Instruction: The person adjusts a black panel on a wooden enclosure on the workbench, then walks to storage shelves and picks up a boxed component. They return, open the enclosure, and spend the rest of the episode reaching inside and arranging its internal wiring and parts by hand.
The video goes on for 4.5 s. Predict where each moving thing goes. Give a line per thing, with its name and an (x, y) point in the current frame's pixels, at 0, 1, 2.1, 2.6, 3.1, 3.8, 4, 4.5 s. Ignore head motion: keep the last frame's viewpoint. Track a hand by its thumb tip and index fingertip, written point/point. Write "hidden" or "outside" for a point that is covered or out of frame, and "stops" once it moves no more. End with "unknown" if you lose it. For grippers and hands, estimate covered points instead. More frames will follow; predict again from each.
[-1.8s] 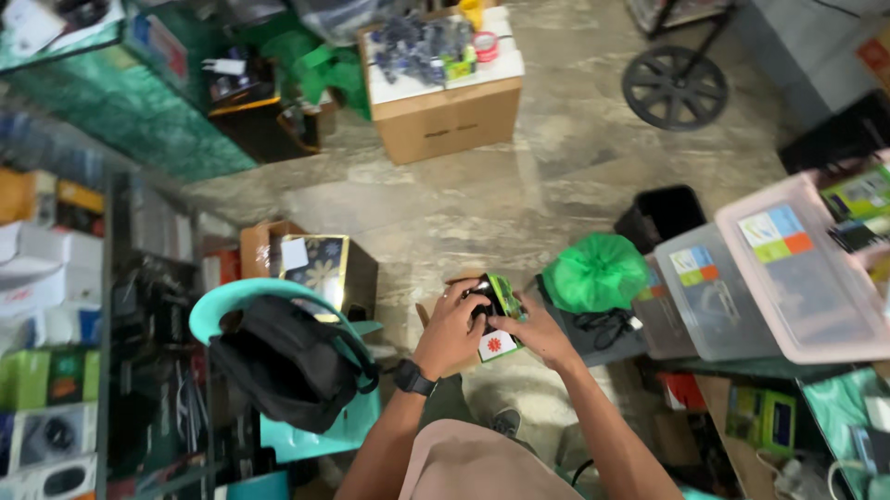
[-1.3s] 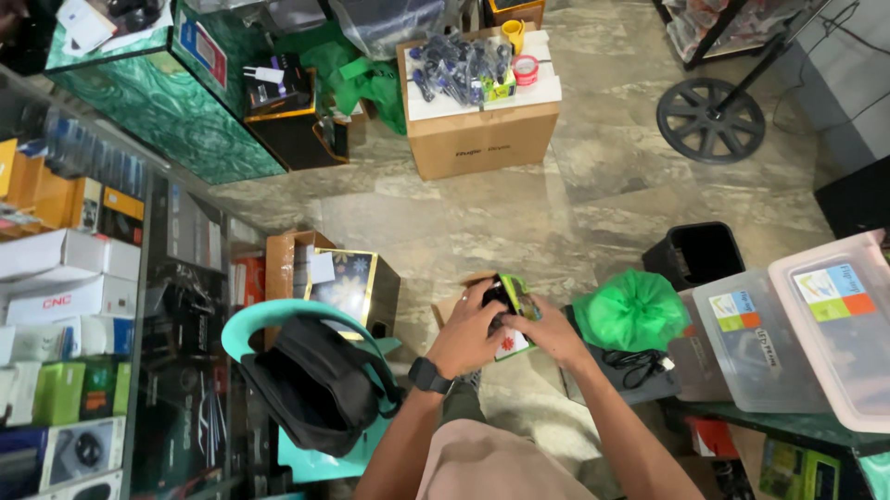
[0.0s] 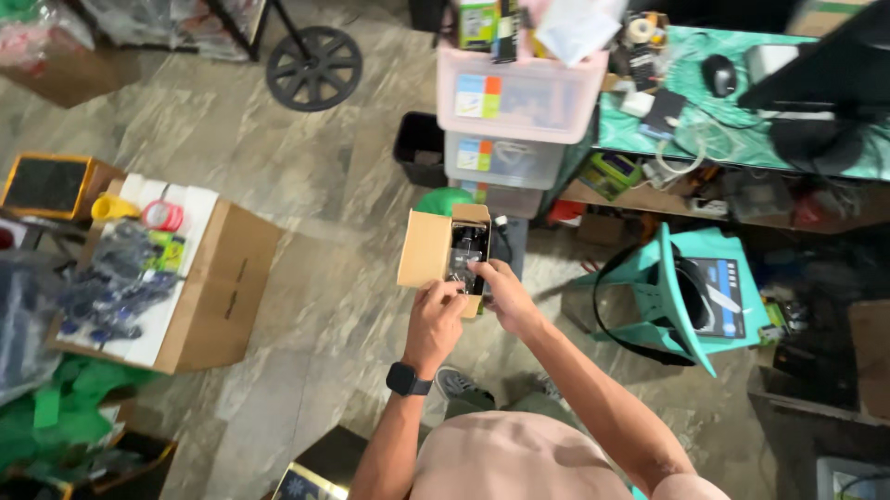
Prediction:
green cardboard component box with open flap: (467, 260) (624, 173) (642, 136) (639, 140) (637, 144) (633, 106) stops
green cardboard component box with open flap: (476, 21) (476, 21) (476, 21) (476, 21) (476, 21) outside outside outside
white plastic bag: (577, 24) (577, 24) (579, 17) outside (541, 2) (536, 9) stops
left hand: (458, 307)/(464, 301) (590, 180)/(576, 162) (595, 37)/outside outside (570, 17)/outside outside outside outside
right hand: (476, 269)/(477, 264) (627, 185)/(618, 173) (654, 124)/(680, 112) (649, 124)/(669, 114) (654, 134)/(668, 127) (631, 94)/(648, 70) (626, 106)/(642, 79) (629, 104)/(647, 76)

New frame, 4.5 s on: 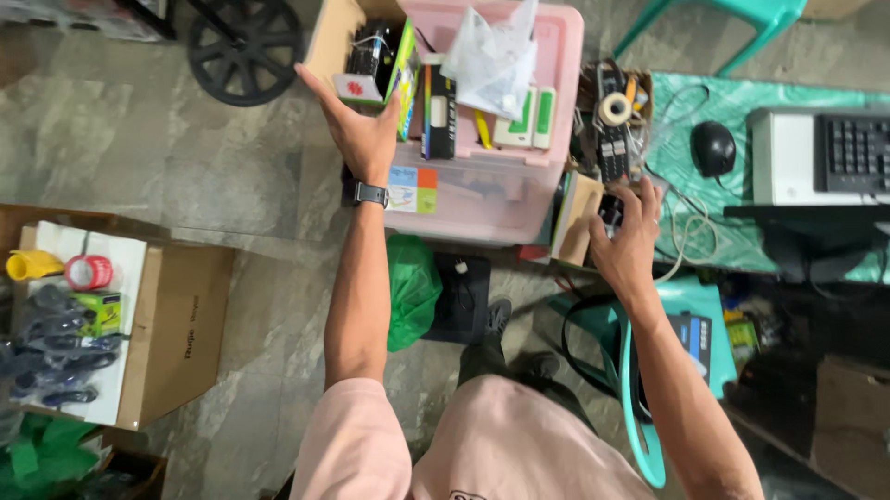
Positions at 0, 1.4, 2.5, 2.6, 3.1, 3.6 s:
green cardboard component box with open flap: (598, 222) (592, 242) stops
green cardboard component box with open flap: (373, 58) hidden (417, 125) stops
teal plastic chair: (661, 354) (661, 354) (538, 366) (521, 371) (515, 392) (523, 398)
small black sling bag: hidden (740, 466) (587, 475) (587, 475) (537, 460) (564, 461)
flat black and blue product box: (687, 350) (687, 350) (687, 350) (687, 350) (554, 402) (560, 411)
left hand: (399, 80)/(283, 50) (736, 439)/(749, 431) (532, 444)/(498, 423) (512, 442)/(480, 423) (535, 472)/(514, 443) (610, 485)/(596, 449)
right hand: (595, 218)/(619, 186) (674, 459)/(689, 438) (575, 490)/(587, 469) (557, 488)/(568, 466) (573, 495)/(587, 469) (634, 482)/(641, 449)

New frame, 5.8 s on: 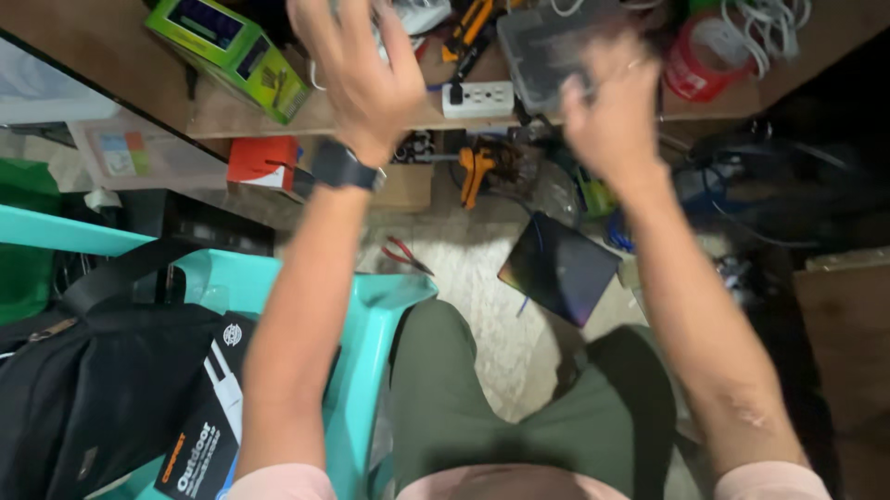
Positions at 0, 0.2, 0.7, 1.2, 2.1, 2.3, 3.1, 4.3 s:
translucent grey plastic case: (563, 53) (574, 46) (584, 44) (584, 45) (585, 48) (588, 45) outside outside
left hand: (400, 38)/(390, 12) (456, 92)/(473, 76) (481, 24)/outside (496, 23)/(499, 7) (507, 16)/(472, 0) (506, 11)/(472, 3) (364, 90)/(374, 126) unknown
right hand: (572, 84)/(586, 29) (525, 114)/(525, 70) (531, 108)/(534, 83) (533, 113)/(533, 83) (530, 110)/(528, 74) (527, 107)/(526, 70) (467, 124)/(486, 82) outside

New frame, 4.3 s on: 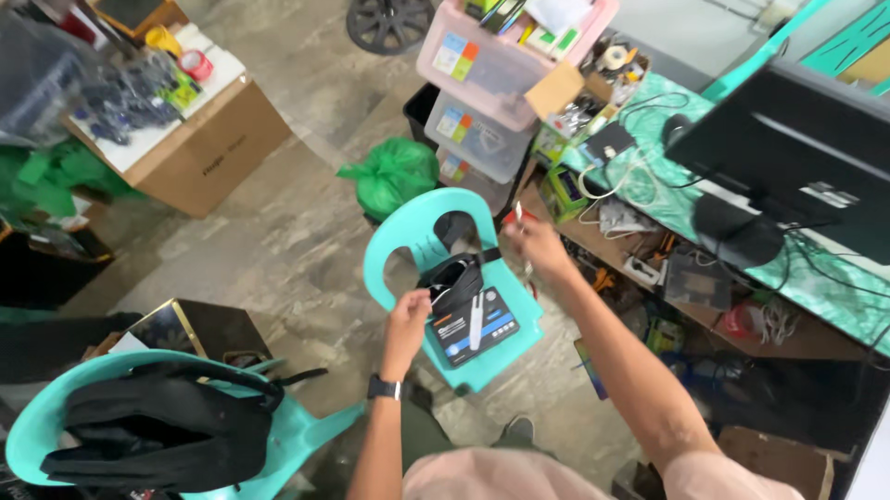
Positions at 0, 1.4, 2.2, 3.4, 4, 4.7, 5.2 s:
green cardboard component box with open flap: (573, 118) (560, 126) (335, 59) outside outside outside outside
slim metal socket driver: (524, 247) (527, 180) (371, 42) outside outside (770, 3) outside
left hand: (434, 291)/(435, 282) (430, 157)/(437, 157) (315, 39)/(324, 20) outside outside outside (870, 125)/outside
right hand: (503, 225)/(501, 235) (549, 140)/(551, 142) (359, 52)/(359, 61) outside outside outside/(762, 6) outside

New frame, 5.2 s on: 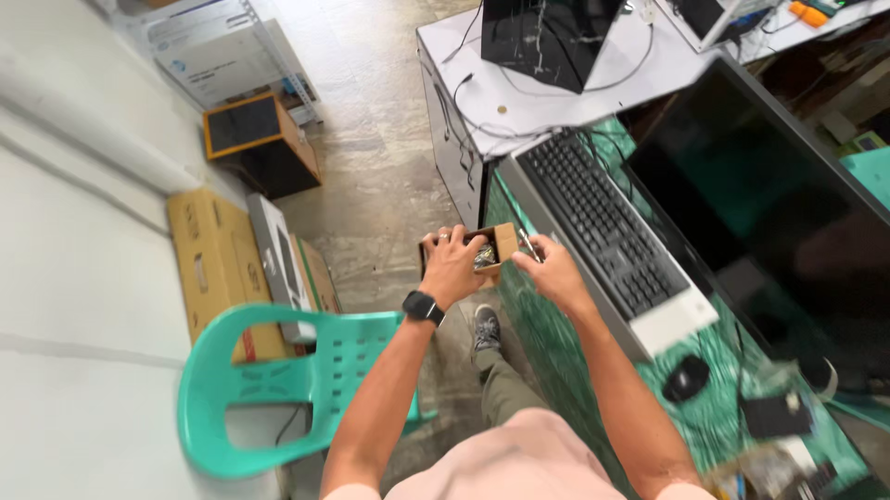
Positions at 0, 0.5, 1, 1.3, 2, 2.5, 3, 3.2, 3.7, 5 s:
green cardboard component box with open flap: (470, 256) (494, 106) (499, 84) stops
slim metal socket driver: (530, 246) (540, 110) (544, 82) (460, 32) outside outside outside outside outside outside
black wooden enclosure with plywood door: (545, 35) (545, 35) (545, 35) (545, 35) (545, 35) (545, 35) (545, 35) (545, 35) (597, 62) (608, 74)
left hand: (487, 275)/(482, 240) (510, 138)/(516, 110) (500, 102)/(522, 81) (445, 18)/(451, 12) outside outside outside outside outside outside
right hand: (515, 255)/(518, 244) (525, 118)/(528, 114) (533, 81)/(543, 89) (457, 50)/(461, 53) outside outside outside outside outside outside

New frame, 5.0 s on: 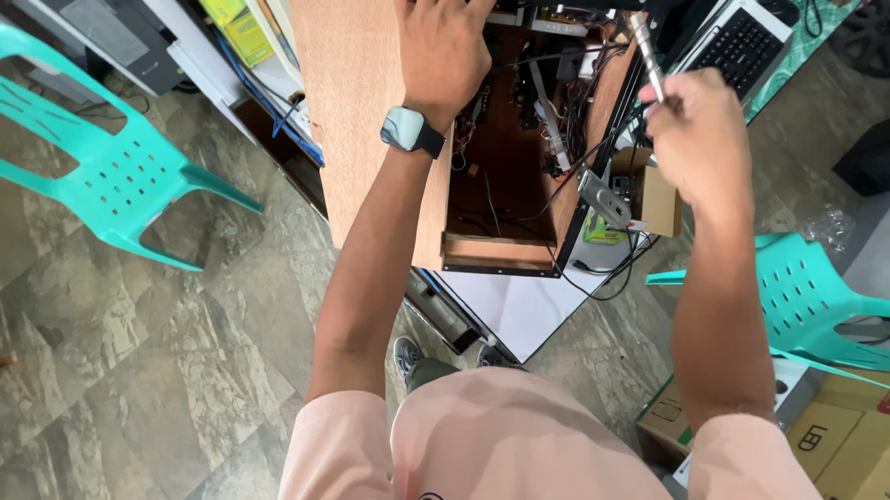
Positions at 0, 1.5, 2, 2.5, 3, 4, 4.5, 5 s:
black wooden enclosure with plywood door: (521, 125) (539, 114) (541, 149) (553, 153) stops
left hand: (456, 16)/outside (457, 35)/outside (459, 68)/outside (461, 75)/(458, 8) (459, 82)/(456, 1) stops
right hand: (653, 104)/(648, 91) (513, 220)/(512, 220) (538, 230)/(544, 226) (515, 163)/(515, 156) (508, 155)/(509, 158) (515, 156)/(508, 138) (510, 157)/(501, 139) (509, 164)/(492, 144)

